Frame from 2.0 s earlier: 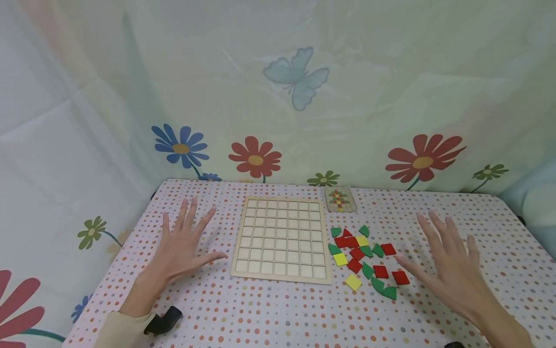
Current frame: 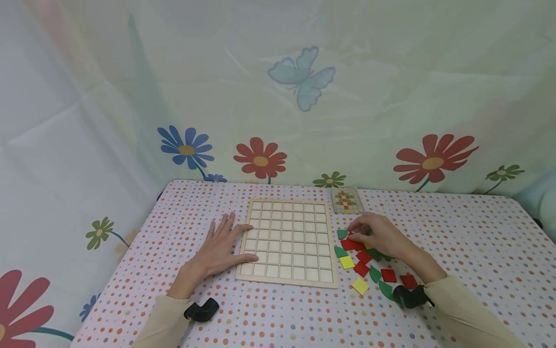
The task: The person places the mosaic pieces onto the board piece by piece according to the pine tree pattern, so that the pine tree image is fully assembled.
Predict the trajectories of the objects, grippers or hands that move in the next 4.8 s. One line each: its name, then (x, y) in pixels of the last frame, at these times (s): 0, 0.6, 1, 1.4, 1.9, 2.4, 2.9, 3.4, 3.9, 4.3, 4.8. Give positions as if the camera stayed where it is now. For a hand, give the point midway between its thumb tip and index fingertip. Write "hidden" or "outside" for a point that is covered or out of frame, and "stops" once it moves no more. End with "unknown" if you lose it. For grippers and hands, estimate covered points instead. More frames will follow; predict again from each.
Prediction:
red triangle mosaic piece: (351, 233) (351, 234) (352, 234) (353, 234) (341, 225) (300, 207) (288, 206) stops
right hand: (360, 235) (362, 236) (363, 237) (365, 234) (354, 225) (314, 206) (300, 204) (297, 204) (298, 205) (297, 205) (306, 206)

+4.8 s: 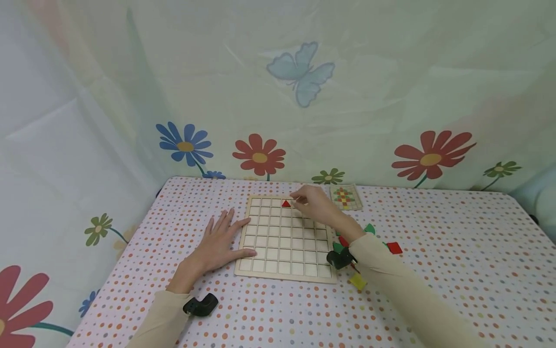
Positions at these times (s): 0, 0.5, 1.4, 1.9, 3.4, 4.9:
green quarter-circle mosaic piece: (383, 283) (383, 283) (386, 287) (384, 284) (348, 246) (276, 212)
right hand: (304, 203) (347, 249) (392, 289) (392, 287) (357, 251) (288, 210)

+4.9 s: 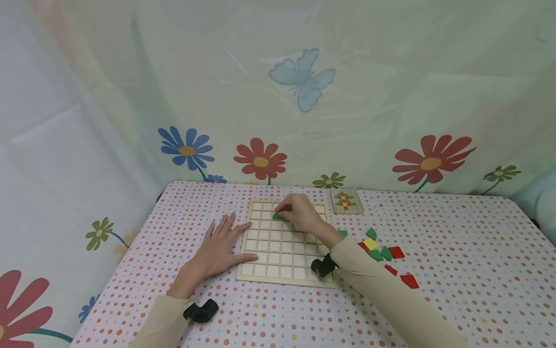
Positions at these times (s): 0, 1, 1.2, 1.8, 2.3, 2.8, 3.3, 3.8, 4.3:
right hand: (289, 214) (288, 214) (288, 214) (300, 221) (369, 275) (417, 289) (417, 284) stops

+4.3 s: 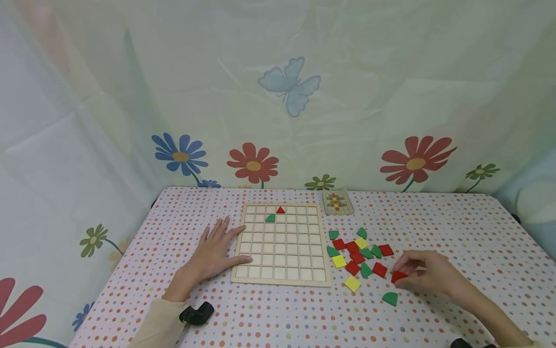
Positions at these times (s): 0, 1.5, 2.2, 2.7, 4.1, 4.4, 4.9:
red square mosaic piece: (399, 276) (283, 217) stops
right hand: (407, 277) (294, 215) (291, 214) (291, 215) (294, 218) (319, 230) (372, 278)

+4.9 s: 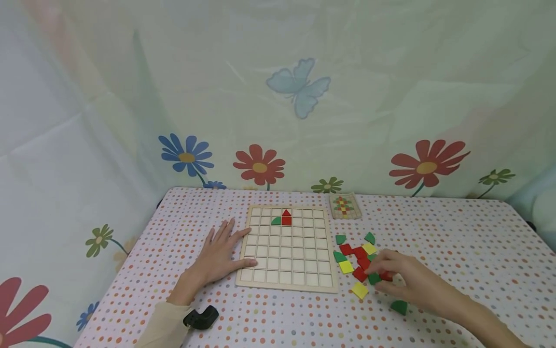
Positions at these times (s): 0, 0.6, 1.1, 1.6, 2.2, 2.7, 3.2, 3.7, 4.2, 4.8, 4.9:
green quarter-circle mosaic piece: (400, 307) (399, 305) (403, 304) (406, 305) (401, 305) (366, 266) (315, 227) (298, 219) stops
right hand: (380, 286) (402, 308) (408, 302) (413, 308) (408, 307) (372, 272) (324, 226) (308, 218) stops

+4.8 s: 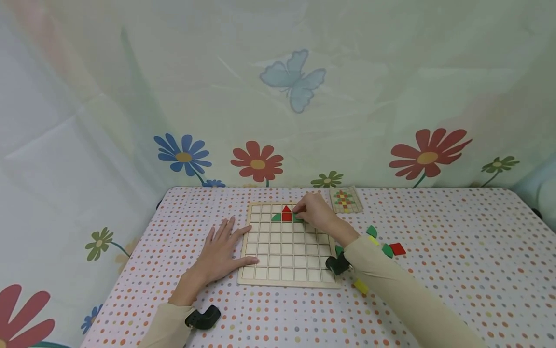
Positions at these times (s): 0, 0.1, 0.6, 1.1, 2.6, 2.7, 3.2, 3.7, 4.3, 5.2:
green quarter-circle mosaic piece: hidden hidden hidden hidden (377, 270) (377, 270) (378, 271) (381, 273) (330, 244) (265, 227)
right hand: (306, 215) (306, 215) (306, 216) (320, 227) (382, 275) (383, 274) (385, 273) (390, 276) (342, 246) (277, 223)

